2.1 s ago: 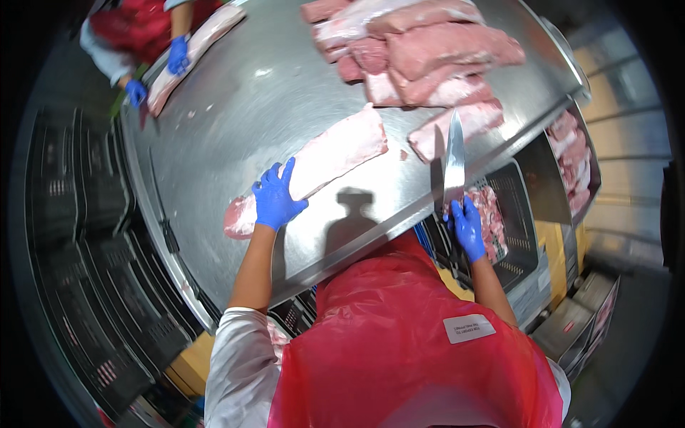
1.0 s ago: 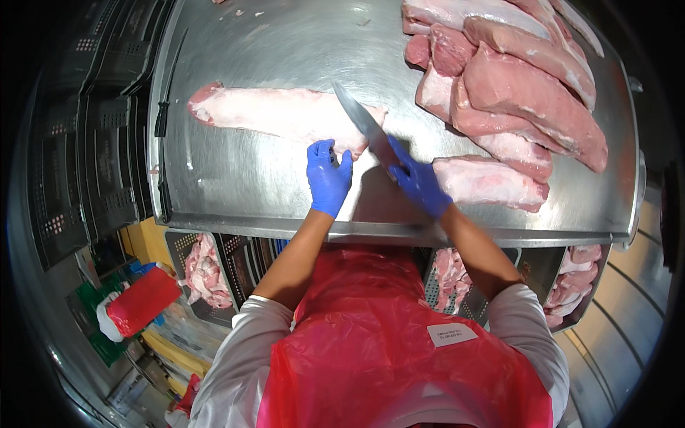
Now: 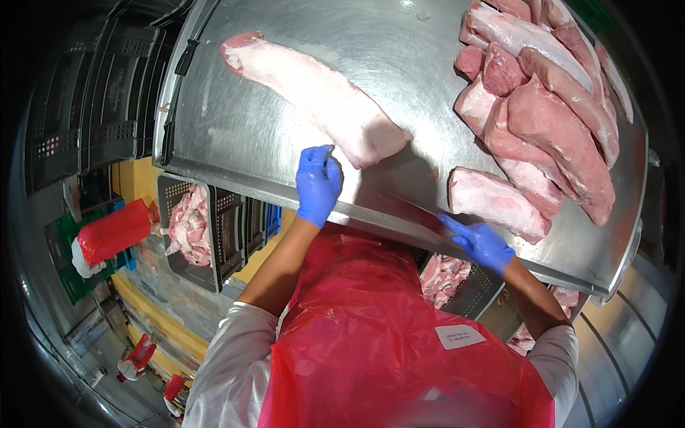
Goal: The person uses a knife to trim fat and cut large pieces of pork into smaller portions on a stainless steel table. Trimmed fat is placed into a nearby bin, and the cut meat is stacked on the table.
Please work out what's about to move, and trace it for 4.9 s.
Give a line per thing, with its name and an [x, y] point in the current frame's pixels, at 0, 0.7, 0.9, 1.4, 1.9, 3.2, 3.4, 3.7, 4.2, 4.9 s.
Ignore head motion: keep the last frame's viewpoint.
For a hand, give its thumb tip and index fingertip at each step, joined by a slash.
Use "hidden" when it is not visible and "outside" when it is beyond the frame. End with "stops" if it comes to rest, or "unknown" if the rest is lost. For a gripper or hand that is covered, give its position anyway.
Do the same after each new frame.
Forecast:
large black-handled knife: [423, 217] [362, 122] [364, 133] [351, 103] [364, 150] [287, 124] [273, 93] [248, 95] [208, 161] [409, 160]
long pork loin: [319, 94] [316, 91] [314, 93] [307, 87] [303, 84] [237, 98] stops
long strip of pork fat: hidden hidden hidden hidden hidden [303, 86] [289, 71] [254, 75] [81, 147] [192, 223]
left hand: [342, 158]/[337, 147] [350, 142]/[346, 151] [354, 146]/[354, 155] [377, 133]/[365, 135] [397, 127]/[392, 126] [376, 96]/[363, 99] [369, 77]/[355, 83] [299, 37]/[288, 55] [67, 171]/[69, 165] [182, 217]/[178, 216]
right hand: [454, 233]/[446, 206] [377, 155]/[381, 124] [383, 171]/[383, 141] [369, 172]/[372, 146] [368, 182]/[368, 179] [281, 146]/[300, 112] [267, 110]/[277, 89] [243, 109]/[253, 88] [226, 178]/[216, 155] [398, 179]/[423, 157]

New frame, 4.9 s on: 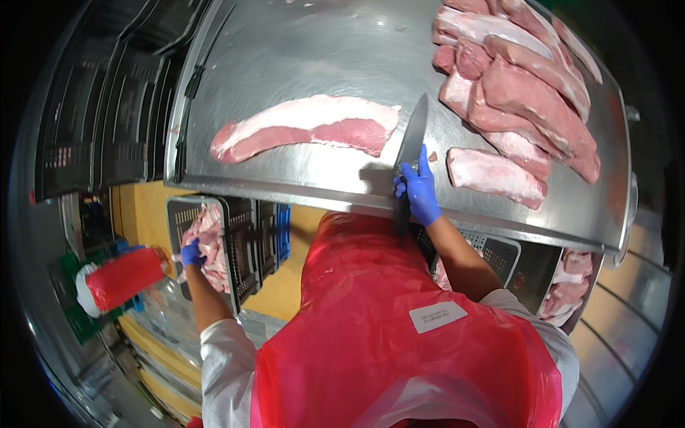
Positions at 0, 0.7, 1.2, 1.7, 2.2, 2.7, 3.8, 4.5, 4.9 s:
large black-handled knife: [410, 150] [390, 137] [394, 134] [414, 237] [404, 156] [371, 182] [330, 117] [296, 105] [274, 105]
long pork loin: [310, 122] [302, 122] [305, 125] [300, 126] [295, 120] [303, 123] [277, 106] stops
long strip of pork fat: hidden hidden hidden hidden hidden hidden [346, 87] [310, 65] [298, 62]
left hand: [197, 238]/[191, 238] [354, 114]/[355, 107] [360, 117]/[362, 109] [360, 108]/[359, 104] [366, 114]/[355, 117] [389, 114]/[382, 115] [416, 65]/[410, 75] [393, 33]/[385, 44] [387, 8]/[379, 18]
right hand: [403, 167]/[421, 146] [383, 148]/[404, 129] [389, 148]/[407, 128] [429, 257]/[426, 221] [400, 173]/[416, 149] [366, 176]/[380, 150] [328, 137]/[343, 114] [290, 122]/[310, 97] [270, 117]/[278, 104]

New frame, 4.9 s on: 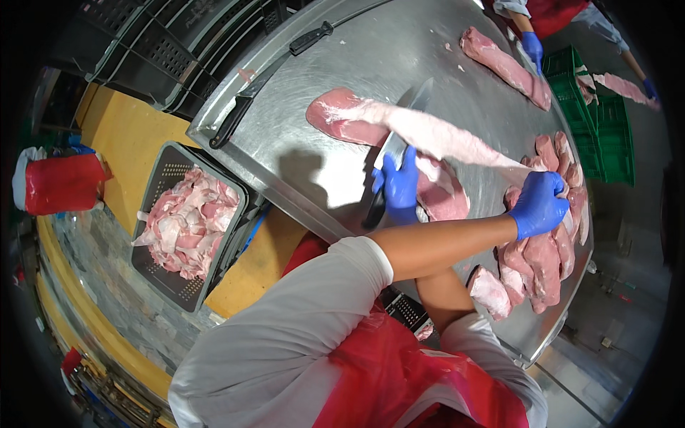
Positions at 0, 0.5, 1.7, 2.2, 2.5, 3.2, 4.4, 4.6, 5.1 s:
large black-handled knife: [392, 150] [341, 172] [442, 194] [435, 188] [438, 260] [439, 176] [371, 162] [385, 164] [389, 150]
long pork loin: [391, 137] [391, 137] [391, 137] [393, 143] [394, 156] [384, 153] stops
long strip of pork fat: [458, 144] [440, 152] [150, 242] hidden hidden hidden hidden hidden hidden
thin pork trimming: hidden hidden hidden hidden hidden [432, 170] [487, 218] [469, 262] [179, 236]
left hand: [561, 202]/[553, 203] [582, 194]/[574, 194] [111, 204]/[112, 210] [377, 147]/[387, 133] [405, 163]/[411, 148] [437, 173]/[428, 171] [517, 238]/[517, 233] [447, 251]/[450, 238] [191, 249]/[186, 243]
right hand: [383, 160]/[394, 151] [337, 178]/[360, 149] [435, 202]/[454, 188] [427, 204]/[447, 186] [435, 285]/[452, 261] [427, 197]/[444, 174] [367, 186]/[387, 156] [379, 191]/[399, 156] [382, 165]/[404, 142]

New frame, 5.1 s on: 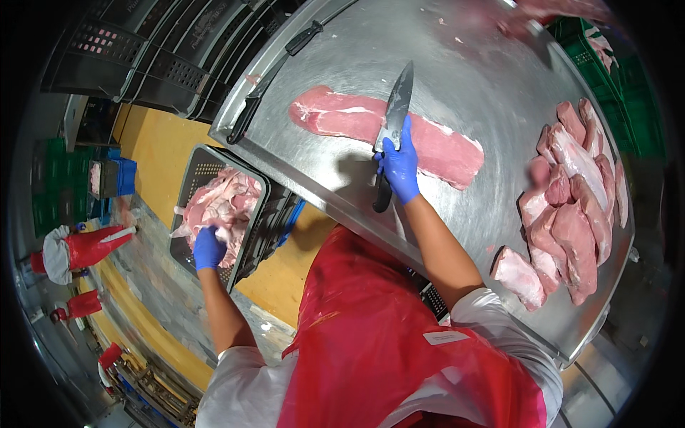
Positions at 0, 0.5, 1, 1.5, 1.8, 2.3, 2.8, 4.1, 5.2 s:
large black-handled knife: [392, 128] [371, 119] [406, 168] [346, 157] [299, 125] [485, 169] [473, 199] [426, 158] [389, 190]
long pork loin: [387, 125] [387, 125] [387, 125] [387, 125] [387, 125] [387, 125] [394, 142] [396, 136] [384, 140]
small scrap of fat: hidden hidden hidden [336, 135] [301, 133] hidden hidden hidden hidden
left hand: [219, 233]/[215, 228] [280, 137]/[282, 128] [335, 145]/[337, 128] [337, 136]/[332, 137] [289, 135]/[287, 130] [281, 155]/[282, 149] [470, 144]/[468, 139] [465, 97]/[466, 98] [360, 155]/[373, 117]
right hand: [386, 143]/[406, 120] [368, 140]/[384, 116] [405, 201]/[418, 171] [345, 177]/[354, 148] [313, 156]/[314, 133] [478, 175]/[499, 169] [465, 206]/[487, 199] [423, 176]/[438, 146] [389, 215]/[407, 180]

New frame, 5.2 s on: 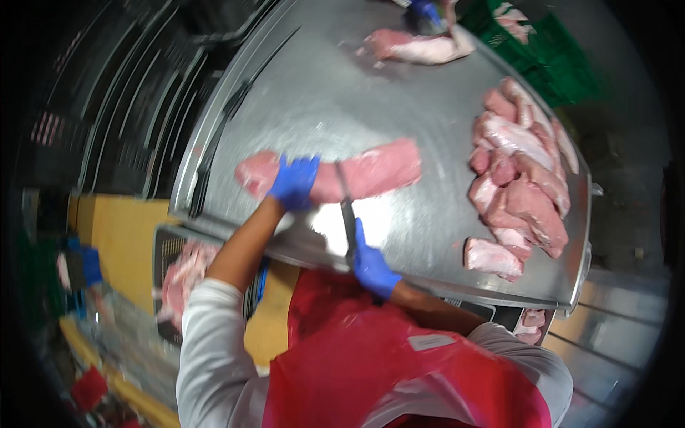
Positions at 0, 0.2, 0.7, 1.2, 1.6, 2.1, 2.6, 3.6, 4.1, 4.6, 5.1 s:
large black-handled knife: [349, 225] [325, 158] [385, 204] [402, 190] [437, 215] [431, 201] [464, 257] [485, 284] [391, 156] [407, 150] [416, 228]
long pork loin: [332, 180] [336, 165] [370, 171] [370, 171] [374, 165] hidden hidden hidden hidden hidden hidden
short pork loin: [493, 258] [493, 258] [493, 258] [493, 258] [493, 258] [493, 258] [493, 258] [395, 204] [327, 177] [348, 170] [347, 173]
left hand: [313, 200]/[316, 160] [306, 189]/[310, 167] [178, 108]/[145, 89] unknown
right hand: [356, 246]/[362, 211] [335, 195]/[336, 160] [389, 234]/[398, 204] [403, 212]/[419, 184] [430, 236]/[451, 214] [427, 219]/[446, 195] [445, 271]/[444, 271] [475, 295]/[473, 297] [388, 172]/[385, 172] [409, 165]/[409, 168] [422, 243]/[427, 218]

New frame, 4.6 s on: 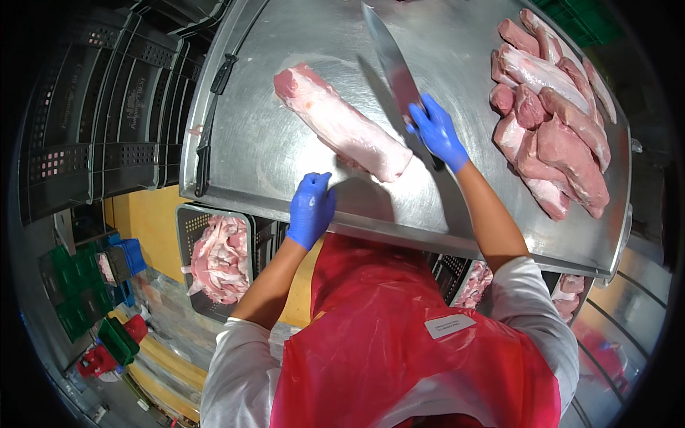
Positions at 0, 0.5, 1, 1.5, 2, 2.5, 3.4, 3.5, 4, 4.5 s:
large black-handled knife: [405, 91] [431, 180] [403, 169] [380, 142] [466, 214] [449, 175] [425, 202] [416, 177] [408, 157] [406, 146]
short pork loin: [342, 123] [343, 125] [335, 125] [328, 121] [337, 133] [348, 117] [359, 116] [355, 114] stops
left hand: [337, 193]/[331, 176] [385, 176]/[377, 168] [380, 178]/[374, 181] [375, 173]/[369, 178] [375, 184]/[362, 182] [394, 144]/[393, 149] [411, 153]/[406, 158] [419, 151]/[412, 157] [439, 137]/[433, 144] [446, 132]/[441, 139]
right hand: [410, 108]/[412, 111] [440, 196]/[443, 168] [414, 185]/[413, 154] [395, 164]/[392, 131] [476, 235]/[476, 205] [452, 193]/[460, 163] [434, 217]/[433, 187] [427, 206]/[428, 174] [417, 184]/[415, 170] [412, 175]/[409, 170]

